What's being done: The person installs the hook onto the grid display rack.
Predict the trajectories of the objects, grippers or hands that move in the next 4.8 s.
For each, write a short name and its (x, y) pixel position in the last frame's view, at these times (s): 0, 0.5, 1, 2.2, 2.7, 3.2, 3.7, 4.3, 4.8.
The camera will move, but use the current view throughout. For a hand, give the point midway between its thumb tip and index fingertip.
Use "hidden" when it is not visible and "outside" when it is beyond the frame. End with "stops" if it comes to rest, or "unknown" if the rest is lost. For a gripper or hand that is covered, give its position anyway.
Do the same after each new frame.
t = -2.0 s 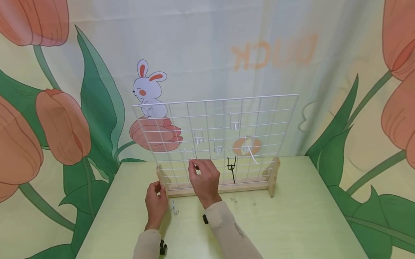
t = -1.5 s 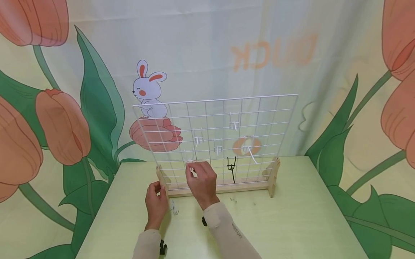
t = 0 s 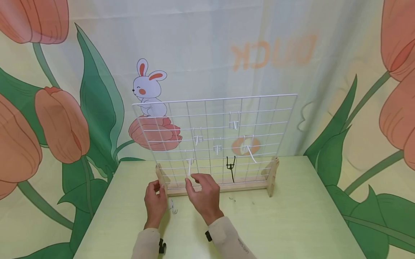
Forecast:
right hand: (190, 174) (186, 186) (178, 195) (174, 202) (175, 202) (179, 201) (182, 198) (184, 197) (178, 205)

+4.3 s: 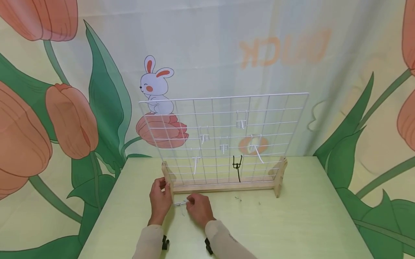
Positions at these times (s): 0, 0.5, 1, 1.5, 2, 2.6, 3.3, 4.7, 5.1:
short white metal hook: (181, 204) (179, 205) (180, 204) (181, 204) (180, 205) (180, 205) (181, 206) (183, 189) (182, 184)
right hand: (189, 195) (183, 203) (186, 202) (189, 200) (185, 199) (184, 198) (186, 198) (187, 184) (187, 178)

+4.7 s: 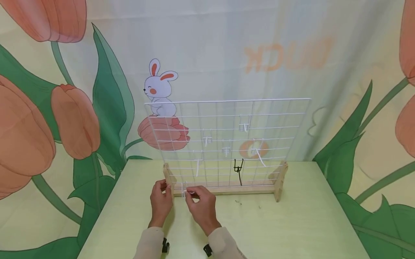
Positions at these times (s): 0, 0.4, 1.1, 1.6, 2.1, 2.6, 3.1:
short white metal hook: (184, 191) (184, 186) (180, 165) (178, 150) (181, 145) (181, 144) (178, 146)
right hand: (188, 186) (189, 180) (184, 162) (178, 151) (180, 147) (178, 147) (176, 151)

